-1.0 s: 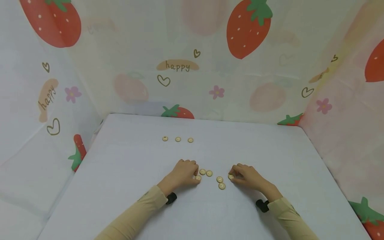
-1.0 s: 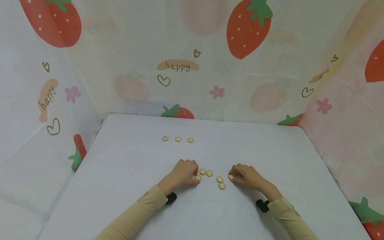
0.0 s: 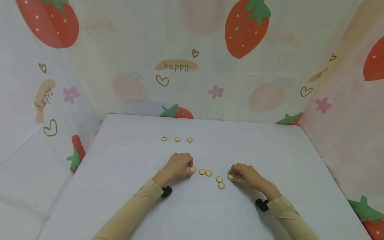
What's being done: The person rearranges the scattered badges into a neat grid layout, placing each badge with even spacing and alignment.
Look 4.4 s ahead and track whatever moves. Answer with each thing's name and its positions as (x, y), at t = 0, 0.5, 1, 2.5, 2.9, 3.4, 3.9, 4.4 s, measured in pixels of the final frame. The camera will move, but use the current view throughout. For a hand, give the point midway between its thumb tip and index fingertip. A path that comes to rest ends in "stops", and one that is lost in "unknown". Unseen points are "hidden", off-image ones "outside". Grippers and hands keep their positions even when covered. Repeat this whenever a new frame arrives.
round gold badge: (192, 169) (190, 163) (190, 156) (190, 148) stops
left hand: (189, 166) (188, 159) (187, 154) (188, 146) stops

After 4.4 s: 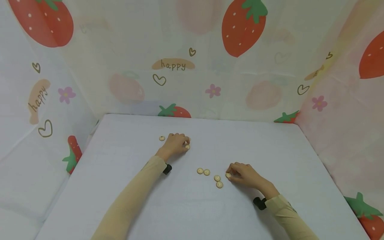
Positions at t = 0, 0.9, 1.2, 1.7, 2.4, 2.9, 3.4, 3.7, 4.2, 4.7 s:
round gold badge: (200, 171) (200, 171) (200, 171) (200, 171) (200, 171) (201, 171) (198, 170) (196, 168) (188, 163) (179, 157)
left hand: (187, 144) (191, 153) (193, 157) (197, 164) (199, 168) (199, 169) (197, 167) (194, 165) (187, 161) (179, 154)

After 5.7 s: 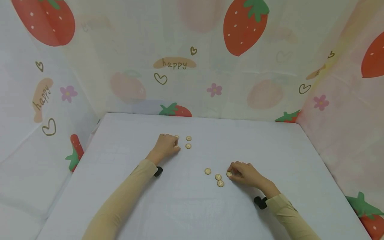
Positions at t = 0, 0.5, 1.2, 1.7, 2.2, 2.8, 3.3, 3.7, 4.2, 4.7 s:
left hand: (176, 145) (176, 144) (175, 144) (175, 143) (175, 143) (176, 143) (176, 142) (179, 143) (187, 148) (195, 155)

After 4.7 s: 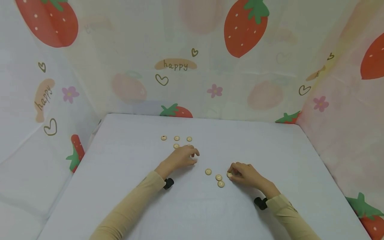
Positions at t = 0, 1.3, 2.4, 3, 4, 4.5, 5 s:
round gold badge: (208, 172) (208, 172) (208, 172) (203, 169) (185, 163) (176, 159) (170, 155)
left hand: (195, 156) (205, 168) (204, 168) (199, 166) (184, 160) (175, 156) (169, 152)

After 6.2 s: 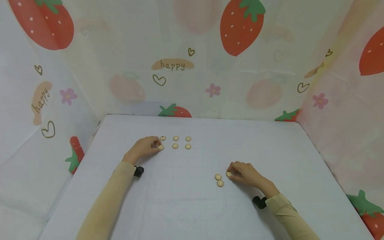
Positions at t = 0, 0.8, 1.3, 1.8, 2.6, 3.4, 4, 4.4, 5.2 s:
left hand: (161, 145) (161, 144) (161, 144) (165, 144) (181, 151) (199, 162) (211, 171) (213, 174) (216, 174)

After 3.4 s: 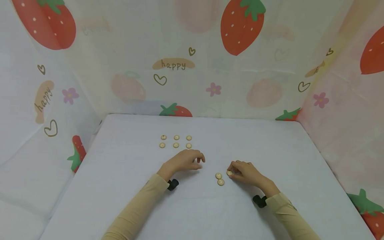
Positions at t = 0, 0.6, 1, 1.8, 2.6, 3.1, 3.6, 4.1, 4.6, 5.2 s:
round gold badge: (218, 176) (218, 176) (219, 176) (219, 176) (215, 174) (209, 169) (201, 166) (191, 162) (180, 159) (169, 157)
left hand: (200, 161) (211, 170) (214, 173) (216, 173) (212, 171) (206, 167) (199, 163) (189, 160) (180, 158) (168, 155)

